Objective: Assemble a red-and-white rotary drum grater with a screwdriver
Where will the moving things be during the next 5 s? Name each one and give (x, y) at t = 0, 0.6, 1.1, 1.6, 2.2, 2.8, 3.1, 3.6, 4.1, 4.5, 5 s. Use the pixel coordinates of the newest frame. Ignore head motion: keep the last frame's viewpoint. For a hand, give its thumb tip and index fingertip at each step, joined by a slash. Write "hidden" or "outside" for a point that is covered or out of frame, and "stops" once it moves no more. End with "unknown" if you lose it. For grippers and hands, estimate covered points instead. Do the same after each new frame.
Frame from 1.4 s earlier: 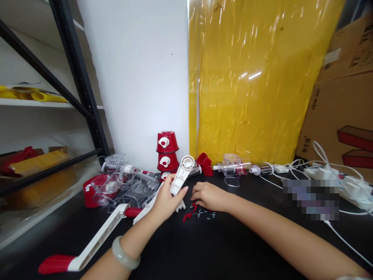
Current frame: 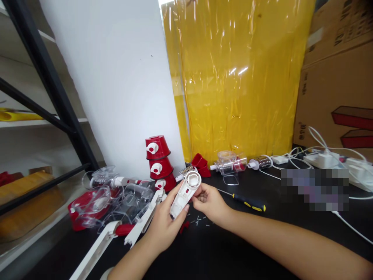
white crank handle arm with round socket: (184, 196) (185, 196) (185, 198) (186, 199) (186, 199) (186, 199) (190, 200) (189, 200) (189, 202) (182, 190) (177, 190)
small red latch lever: hidden hidden hidden (189, 195) (189, 193) (190, 191) (194, 193) (195, 192) (195, 192) (184, 184) (178, 180)
left hand: (185, 207)/(184, 183) (185, 208)/(183, 185) (186, 210)/(184, 185) (189, 211)/(188, 186) (188, 210)/(187, 183) (184, 208)/(183, 183) (186, 211)/(187, 185) (188, 204)/(188, 201) (190, 208)/(193, 199) (185, 197)/(185, 192) (182, 194)/(179, 189)
right hand: (189, 201)/(195, 198) (192, 200)/(197, 200) (196, 199)/(200, 203) (192, 202)/(196, 203) (189, 201)/(190, 194) (191, 200)/(193, 184) (189, 198)/(195, 182) (191, 197)/(196, 178) (191, 198)/(194, 179) (205, 175)/(202, 170) (196, 206)/(196, 205)

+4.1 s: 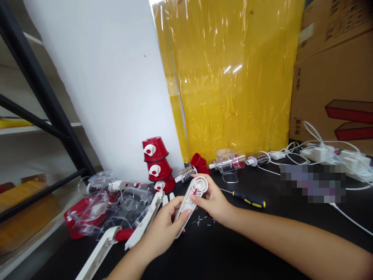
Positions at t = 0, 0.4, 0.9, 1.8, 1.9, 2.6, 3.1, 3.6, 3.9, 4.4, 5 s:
white crank handle arm with round socket: (189, 203) (182, 191) (177, 191) (180, 192) (183, 194) (185, 197) (185, 196) (188, 197) (190, 200) stops
small red latch lever: (195, 192) (183, 184) (178, 182) (183, 187) (185, 189) hidden hidden (190, 192) (192, 193) stops
left hand: (190, 209)/(193, 199) (185, 199)/(184, 193) (181, 196)/(178, 190) (184, 202)/(181, 196) (185, 203)/(183, 198) (187, 206)/(185, 201) (188, 208)/(188, 201) (191, 210)/(189, 204) (193, 209)/(192, 203) stops
right hand: (191, 199)/(194, 179) (204, 174)/(201, 170) (197, 206)/(197, 205) (193, 200)/(195, 201) (193, 201)/(195, 203) (192, 202)/(193, 204) (190, 202)/(192, 202) (191, 197)/(199, 177) (195, 198)/(198, 173) (196, 200)/(197, 175) (194, 199)/(196, 177)

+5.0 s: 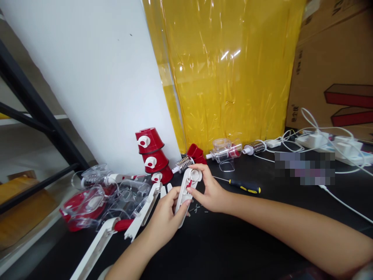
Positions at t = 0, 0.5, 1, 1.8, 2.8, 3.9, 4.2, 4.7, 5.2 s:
white crank handle arm with round socket: (186, 191) (183, 187) (128, 175) (146, 176) (161, 181) (160, 182) (160, 178) (168, 184) (168, 184)
small red latch lever: (189, 184) (184, 180) (128, 168) (146, 170) (161, 176) (160, 180) (160, 176) hidden hidden
flat white cover plate: (170, 188) (170, 188) (170, 188) (178, 172) (183, 184) (178, 171) (178, 180) (176, 184) (177, 186)
left hand: (190, 199)/(190, 194) (185, 195)/(184, 191) (131, 171)/(135, 177) (150, 175)/(151, 180) (175, 188)/(163, 179) (175, 188)/(161, 182) (167, 189)/(159, 174) (182, 196)/(172, 179) (183, 197)/(173, 181)
right hand: (190, 189)/(191, 167) (193, 186)/(196, 161) (173, 208)/(172, 205) (190, 181)/(187, 182) (206, 184)/(199, 188) (173, 173)/(175, 172) (174, 194)/(177, 182) stops

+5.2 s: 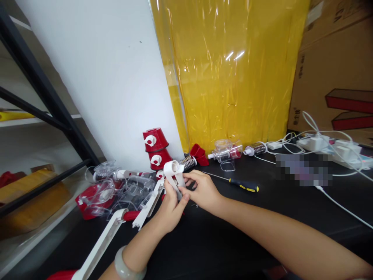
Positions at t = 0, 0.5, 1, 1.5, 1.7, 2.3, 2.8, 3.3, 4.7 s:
white crank handle arm with round socket: (173, 180) (172, 180) (172, 180) (174, 179) (174, 179) (177, 180) (179, 180) (179, 180) (182, 187)
flat white cover plate: (181, 181) (181, 182) (181, 182) (180, 183) (179, 184) (181, 186) (183, 184) (183, 185) (182, 191)
left hand: (186, 192)/(177, 177) (185, 191)/(177, 177) (186, 192)/(176, 176) (188, 193)/(178, 175) (187, 193)/(176, 175) (183, 187)/(180, 175) (188, 190)/(182, 176) (187, 190)/(180, 175) (188, 192)/(187, 183)
right hand: (181, 189)/(179, 179) (181, 189)/(178, 178) (180, 190)/(179, 180) (180, 191)/(179, 182) (179, 190)/(179, 183) (184, 178)/(188, 165) (187, 176)/(185, 177) (188, 176)/(185, 177) (186, 175)/(190, 158)

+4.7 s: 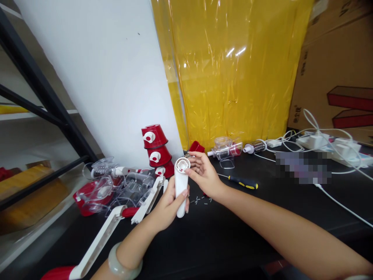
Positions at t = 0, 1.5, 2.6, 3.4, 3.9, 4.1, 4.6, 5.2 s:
white crank handle arm with round socket: (181, 184) (180, 183) (181, 182) (182, 182) (183, 181) (183, 181) (188, 173) (186, 174)
flat white cover plate: (181, 188) (180, 190) (183, 189) (182, 188) (183, 188) (182, 187) (185, 179) (184, 179)
right hand: (185, 172)/(190, 155) (183, 187)/(182, 163) (184, 184)/(184, 162) (183, 182)/(183, 161) (182, 179)/(185, 163) (184, 174)/(187, 159) (187, 168)/(192, 154) (181, 179)/(185, 174)

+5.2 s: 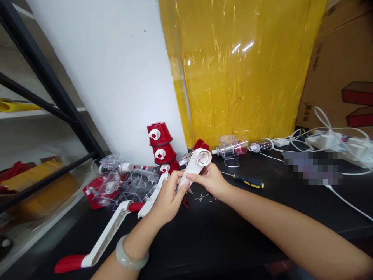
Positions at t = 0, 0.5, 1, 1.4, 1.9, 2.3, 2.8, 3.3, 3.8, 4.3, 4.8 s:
white crank handle arm with round socket: (192, 171) (191, 172) (189, 172) (190, 172) (187, 168) (187, 170) (178, 172) (175, 170) (178, 171) (186, 181) (188, 183)
flat white cover plate: (189, 176) (188, 177) (187, 177) (188, 177) (186, 173) (185, 174) (178, 178) (175, 176) (178, 177) (184, 187) (183, 188)
left hand: (187, 182)/(187, 180) (184, 182)/(185, 179) (184, 182)/(185, 177) (186, 182)/(186, 174) (182, 178)/(183, 177) (184, 182)/(182, 180) (181, 179)/(176, 178) (179, 176)/(174, 170) (181, 178)/(178, 171) (193, 189)/(187, 180) (185, 188)/(188, 181)
right hand: (187, 176)/(190, 171) (190, 171)/(195, 159) (193, 164)/(197, 160) (193, 165)/(196, 159) (193, 167)/(195, 155) (190, 169)/(194, 158) (197, 159)/(190, 153) (204, 191)/(204, 192) (201, 193)/(202, 194) (194, 187)/(195, 187) (194, 187)/(194, 188)

